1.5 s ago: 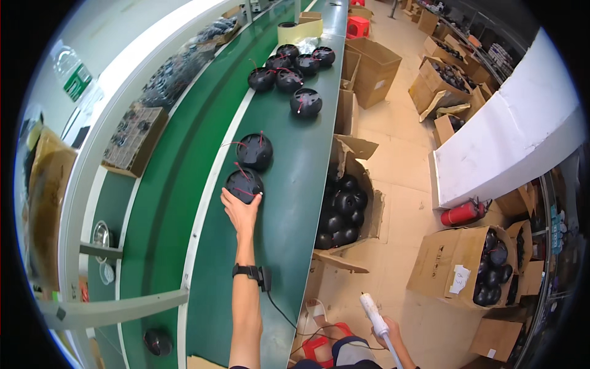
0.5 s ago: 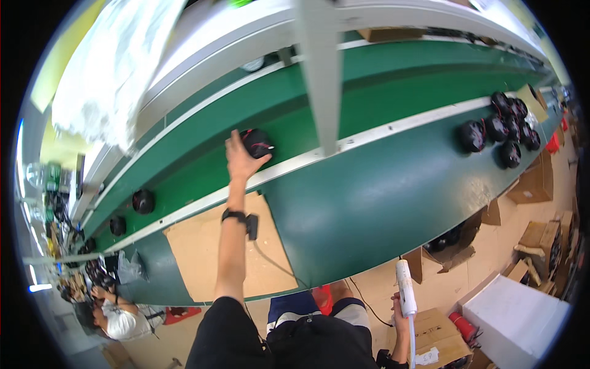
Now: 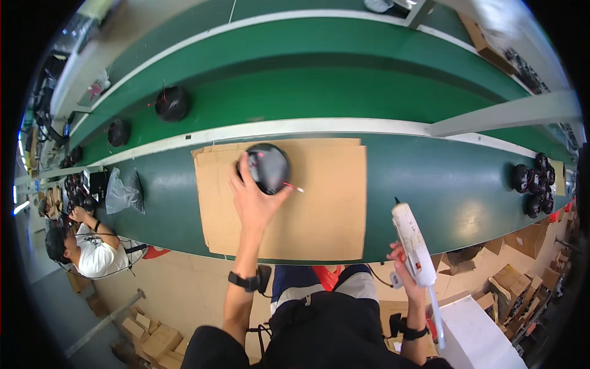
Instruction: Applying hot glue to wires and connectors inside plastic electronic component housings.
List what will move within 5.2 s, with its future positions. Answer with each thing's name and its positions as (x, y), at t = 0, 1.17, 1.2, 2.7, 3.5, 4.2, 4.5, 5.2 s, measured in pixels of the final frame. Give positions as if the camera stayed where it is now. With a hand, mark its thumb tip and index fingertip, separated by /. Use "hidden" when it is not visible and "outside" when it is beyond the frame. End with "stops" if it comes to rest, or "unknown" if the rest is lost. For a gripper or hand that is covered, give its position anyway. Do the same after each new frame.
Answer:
white hot glue gun: (414, 245) (344, 242) (346, 241) (337, 259) (336, 259) (338, 263) (338, 264) (346, 272)
round black housing with wires: (265, 169) (271, 197) (274, 198) (285, 219) (280, 215) (278, 216) (273, 213) (298, 221)
left hand: (293, 189)/(248, 154) (288, 180)/(292, 179) (291, 180)/(293, 177) (301, 201)/(298, 198) (272, 228)/(274, 223) (279, 210)/(279, 201) (269, 216)/(267, 203) (294, 261)/(294, 252)
right hand: (395, 263)/(400, 257) (326, 263)/(337, 248) (328, 264)/(338, 249) (329, 274)/(332, 261) (328, 273)/(333, 261) (330, 278)/(336, 265) (331, 279)/(336, 266) (339, 284)/(343, 275)

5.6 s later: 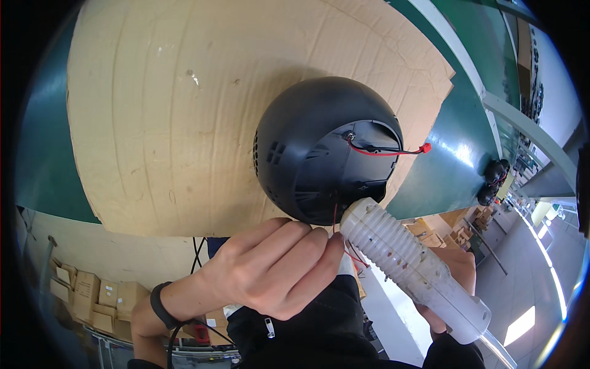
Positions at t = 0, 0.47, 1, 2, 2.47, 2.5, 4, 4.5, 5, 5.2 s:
white hot glue gun: (415, 268) (418, 267) (413, 269) (401, 274) (381, 263) (378, 265) (428, 245) (428, 242) (437, 232) (445, 224)
round black housing with wires: (328, 150) (326, 151) (332, 149) (322, 150) (313, 146) (312, 148) (447, 152) (482, 157) (497, 160) (497, 160)
round black housing with wires: hidden hidden hidden hidden hidden hidden outside outside (434, 19) (400, 123)
left hand: (320, 250)/(326, 239) (314, 249)/(329, 236) (328, 190)/(350, 170) (291, 145)/(305, 78) (296, 138)/(291, 74) (298, 137)/(291, 74) (440, 123)/(433, 96) (462, 76)/(462, 64) (417, 10)/outside (389, 132)/(354, 71)
right hand: (402, 285)/(417, 281) (405, 293)/(417, 281) (397, 288)/(403, 273) (388, 288)/(393, 273) (373, 282)/(373, 260) (372, 282)/(372, 259) (425, 243)/(423, 234) (421, 246)/(422, 236) (426, 245)/(424, 231) (434, 242)/(430, 225)

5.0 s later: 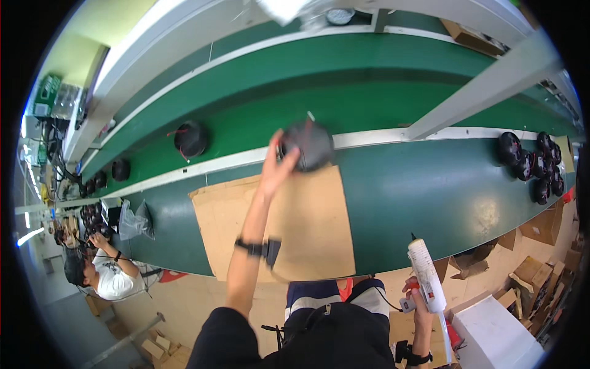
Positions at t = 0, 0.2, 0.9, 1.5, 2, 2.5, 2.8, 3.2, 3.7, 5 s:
white hot glue gun: (426, 275) (396, 265) (342, 279) (346, 270) (347, 271) (347, 270) (348, 272) (346, 273) (359, 272) (360, 283)
round black housing with wires: (307, 147) (306, 219) (304, 224) (306, 225) (307, 226) (301, 221) (304, 222) (304, 222) (317, 230) (320, 230)
left hand: (297, 153)/(278, 132) (304, 226)/(286, 206) (316, 209)/(321, 205) (320, 210)/(321, 206) (320, 210)/(321, 206) (295, 225)/(300, 218) (293, 239)/(297, 231) (286, 241)/(287, 230) (320, 258)/(319, 242) (300, 269)/(301, 257)
right hand: (409, 289)/(411, 278) (382, 282)/(381, 270) (337, 289)/(342, 276) (337, 283)/(345, 270) (337, 286)/(345, 274) (337, 283)/(344, 273) (338, 286)/(345, 274) (339, 285)/(344, 273) (347, 287)/(358, 278) (350, 293)/(362, 289)

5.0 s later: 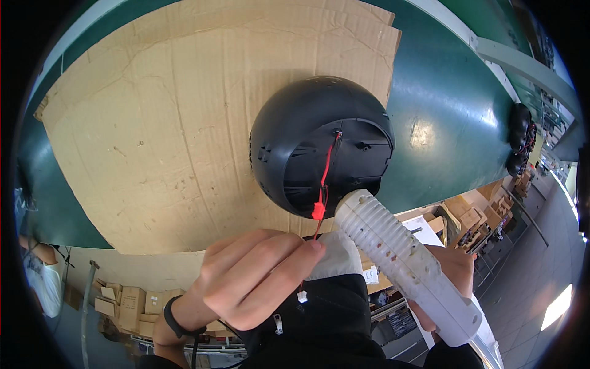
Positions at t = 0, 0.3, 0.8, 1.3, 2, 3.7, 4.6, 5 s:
white hot glue gun: (408, 266) (408, 271) (410, 271) (404, 272) (380, 263) (425, 236) (416, 236) (398, 260)
round black housing with wires: (322, 148) (322, 147) (324, 145) (324, 145) (316, 146) (509, 160) stops
round black housing with wires: hidden hidden hidden hidden hidden hidden (284, 181) (299, 191)
left hand: (301, 258)/(311, 239) (307, 239)/(311, 223) (323, 199)/(330, 175) (287, 131)/(291, 105) (289, 126)/(289, 108) (454, 58)/(463, 32) (247, 198)/(221, 140) (257, 200)/(269, 185)
right hand: (398, 287)/(412, 275) (400, 290)/(405, 278) (398, 288)/(404, 274) (387, 289)/(391, 268) (370, 272)/(377, 259) (418, 243)/(414, 234) (391, 268)/(391, 241) (388, 283)/(380, 270)

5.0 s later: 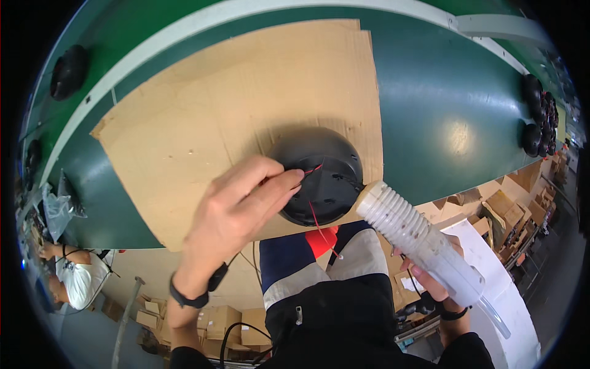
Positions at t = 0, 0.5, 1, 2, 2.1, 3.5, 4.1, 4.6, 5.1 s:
white hot glue gun: (420, 244) (398, 257) (405, 257) (406, 256) (406, 256) (404, 261) (415, 261) (432, 275) (426, 275)
round black housing with wires: (315, 176) (303, 175) (314, 179) (310, 181) (310, 181) stops
left hand: (288, 189)/(294, 175) (310, 164)/(327, 164) (364, 141)/(363, 132) (357, 136)/(355, 137) (351, 140)/(352, 137) (301, 251)/(311, 235) (306, 248)/(311, 232) (308, 249)/(313, 238) (313, 270)/(312, 259)
right hand: (411, 266)/(405, 255) (390, 279)/(394, 254) (393, 272)/(402, 253) (390, 271)/(399, 253) (390, 271)/(398, 253) (391, 283)/(399, 261) (398, 278)/(405, 260) (407, 308)/(418, 279) (395, 311)/(429, 277)

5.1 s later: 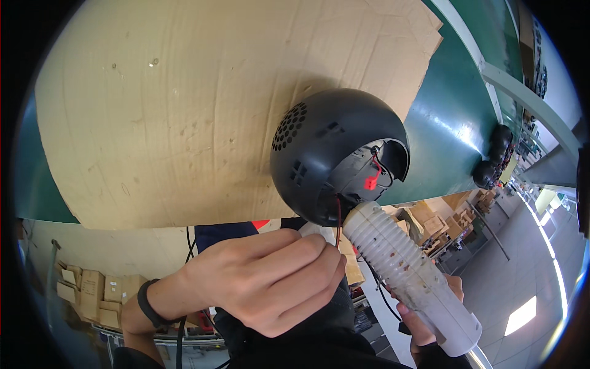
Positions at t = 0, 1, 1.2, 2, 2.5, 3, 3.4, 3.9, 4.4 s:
white hot glue gun: (411, 275) (409, 279) (409, 278) (408, 280) (453, 268) (449, 223) (437, 226) (413, 239) (447, 233)
round black housing with wires: (339, 158) (346, 153) (345, 154) (342, 156) (341, 156) (388, 176) (470, 216) (496, 167) (511, 172)
left hand: (312, 272)/(320, 260) (322, 188)/(345, 174) (326, 173)/(351, 157) (309, 181)/(322, 145) (307, 169)/(330, 112) (294, 145)/(303, 83) (129, 91)/(137, 44) (454, 137)/(447, 101) unknown
right hand: (388, 310)/(406, 276) (390, 303)/(401, 283) (389, 300)/(400, 285) (386, 298)/(399, 283) (420, 300)/(428, 275) (436, 239)/(435, 225) (431, 225)/(428, 220) (409, 242)/(407, 234) (438, 250)/(434, 245)

